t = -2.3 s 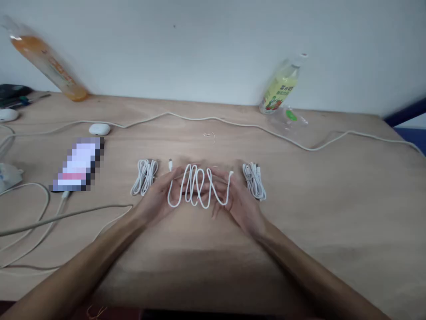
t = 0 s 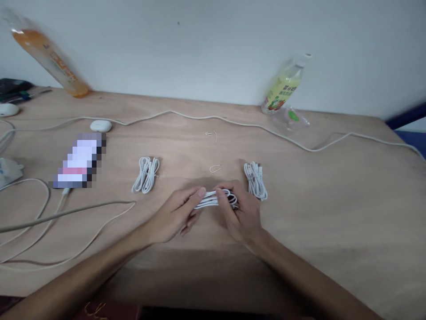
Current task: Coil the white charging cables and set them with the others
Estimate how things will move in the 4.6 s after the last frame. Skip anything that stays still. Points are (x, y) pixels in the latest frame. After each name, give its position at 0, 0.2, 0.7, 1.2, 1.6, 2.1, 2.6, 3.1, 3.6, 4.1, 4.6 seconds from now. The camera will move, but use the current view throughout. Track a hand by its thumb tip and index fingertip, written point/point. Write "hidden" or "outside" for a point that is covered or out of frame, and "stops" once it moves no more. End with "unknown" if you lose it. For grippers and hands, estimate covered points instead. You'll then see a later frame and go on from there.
white charging cable: (213, 199) (211, 205) (213, 211) (202, 212) (212, 215) (211, 211) (212, 207) (211, 210) (210, 209) (212, 210) (207, 212)
left hand: (210, 190)/(199, 213) (211, 194)/(206, 214) (209, 203)/(201, 220) (201, 198)/(188, 225) (207, 206)/(204, 220) (208, 206)/(210, 213) (215, 209)/(205, 213) (209, 205)/(209, 219) (208, 203)/(203, 218) (208, 203)/(205, 212) (205, 202)/(203, 218)
right hand: (220, 190)/(214, 194) (210, 201)/(202, 196) (213, 200)/(211, 213) (208, 205)/(206, 216) (211, 198)/(219, 223) (213, 195)/(219, 220) (211, 190)/(221, 216) (219, 194)/(220, 218) (215, 193)/(217, 215) (213, 195)/(218, 219) (210, 198)/(211, 220)

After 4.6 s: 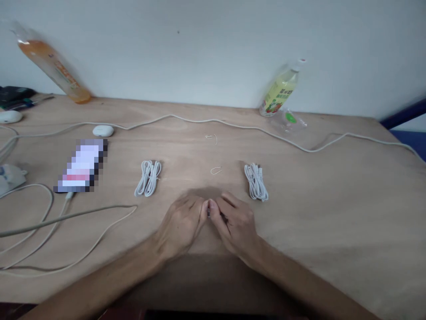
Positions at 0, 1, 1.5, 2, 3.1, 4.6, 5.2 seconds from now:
white charging cable: (210, 213) (211, 217) (210, 217) (211, 216) hidden (195, 174) (185, 169)
white twist tie: (216, 171) (216, 171) (216, 171) (216, 171) (207, 178) (212, 200) (208, 201)
left hand: (207, 203)/(205, 219) (211, 207)/(205, 230) stops
right hand: (212, 199)/(214, 221) (216, 204)/(219, 222) (213, 202)/(220, 222) (215, 200)/(219, 221) (211, 180)/(208, 185) (211, 199)/(206, 204) (209, 199)/(211, 206)

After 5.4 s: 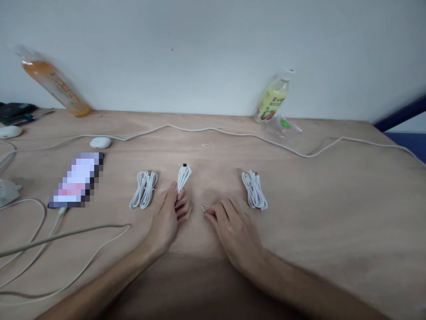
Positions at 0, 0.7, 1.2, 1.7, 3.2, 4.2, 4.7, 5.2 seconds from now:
white charging cable: (182, 180) (188, 185) (188, 186) (188, 184) (184, 187) (188, 189) (197, 193) (207, 201)
white twist tie: (204, 209) (200, 212) (200, 207) (201, 207) (203, 211) (197, 215) (202, 207) (204, 213)
left hand: (184, 175)/(179, 203) (190, 182)/(187, 206) (186, 182)/(195, 207) (185, 182)/(190, 208) (187, 182)/(187, 206) (190, 185)/(188, 204) (196, 189)/(194, 215) (202, 199)/(202, 222)
right hand: (207, 210)/(209, 217) (208, 211)/(205, 217) (203, 207)/(209, 215) (204, 205)/(209, 214) (206, 214)/(201, 216) (204, 220)/(198, 225) (209, 214)/(202, 217) (206, 214)/(201, 216)

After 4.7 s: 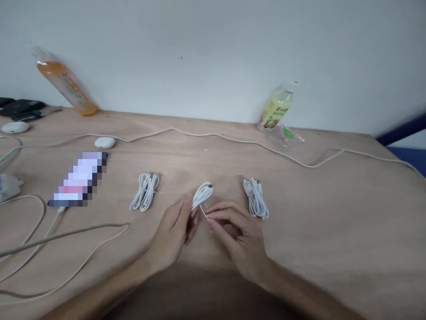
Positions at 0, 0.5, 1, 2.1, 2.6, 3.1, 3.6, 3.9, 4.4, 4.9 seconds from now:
white charging cable: (199, 197) (208, 206) (210, 208) (214, 216) (208, 213) (211, 217) (213, 222) (210, 218) (213, 216) (215, 213)
left hand: (198, 193)/(194, 220) (204, 204)/(202, 228) (205, 205)/(203, 231) (216, 215)/(211, 237) (204, 206)/(192, 230) (208, 206)/(192, 236) (210, 208)/(195, 237) (208, 205)/(190, 233) (209, 210)/(207, 245) (215, 221)/(212, 198)
right hand: (210, 220)/(203, 222) (207, 220)/(202, 222) (213, 219)/(207, 223) (214, 222)/(216, 229) (204, 223)/(205, 200) (199, 227)/(207, 221) (200, 232)/(200, 240) (205, 226)/(207, 244) (211, 213)/(209, 238) (212, 212)/(210, 225)

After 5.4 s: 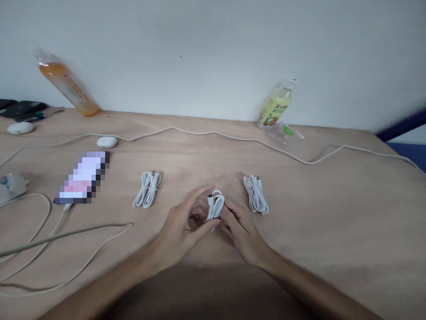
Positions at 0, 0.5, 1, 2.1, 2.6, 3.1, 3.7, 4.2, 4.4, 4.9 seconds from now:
white charging cable: (215, 209) (215, 211) (214, 212) (213, 214) (214, 218) (212, 216) (215, 222) (215, 226) (214, 226) (219, 215)
left hand: (219, 222)/(215, 189) (217, 217)/(218, 192) (216, 217)/(218, 192) (219, 213)/(217, 190) (222, 212)/(220, 194) (219, 209)/(218, 193) (222, 214)/(223, 201) (220, 214)/(218, 186) (219, 214)/(220, 188) (218, 214)/(224, 203)
right hand: (214, 204)/(212, 219) (215, 203)/(214, 221) (216, 203)/(217, 223) (215, 205)/(218, 222) (216, 205)/(218, 224) (216, 205)/(219, 223) (218, 209)/(225, 230) (224, 216)/(224, 235) (223, 215)/(222, 235) (225, 206)/(228, 224)

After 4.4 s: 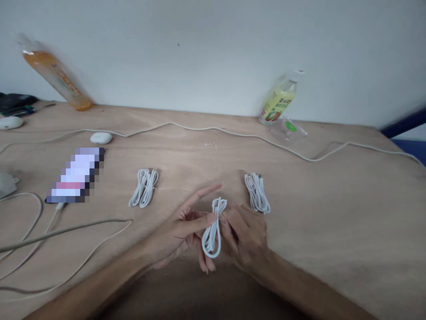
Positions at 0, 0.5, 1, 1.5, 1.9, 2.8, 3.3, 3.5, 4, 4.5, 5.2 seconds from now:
white charging cable: (214, 227) (219, 216) (214, 211) (213, 213) (213, 216) (215, 202) (215, 213) (213, 217) (213, 219) (211, 215) (207, 210)
left hand: (219, 214)/(220, 186) (218, 215)/(224, 203) (216, 213)/(221, 209) (219, 206)/(215, 196) (214, 204)/(213, 205) (213, 207)/(219, 203) (219, 207)/(225, 204) (215, 205)/(215, 185) (218, 209)/(217, 190) (215, 205)/(213, 184) (211, 204)/(213, 190)
right hand: (223, 215)/(221, 236) (225, 205)/(228, 224) (223, 209)/(228, 228) (221, 211)/(228, 230) (218, 210)/(223, 229) (218, 204)/(220, 220) (219, 208)/(222, 226) (222, 209)/(220, 225) (221, 211)/(218, 228) (221, 208)/(215, 218) (217, 207)/(212, 209)

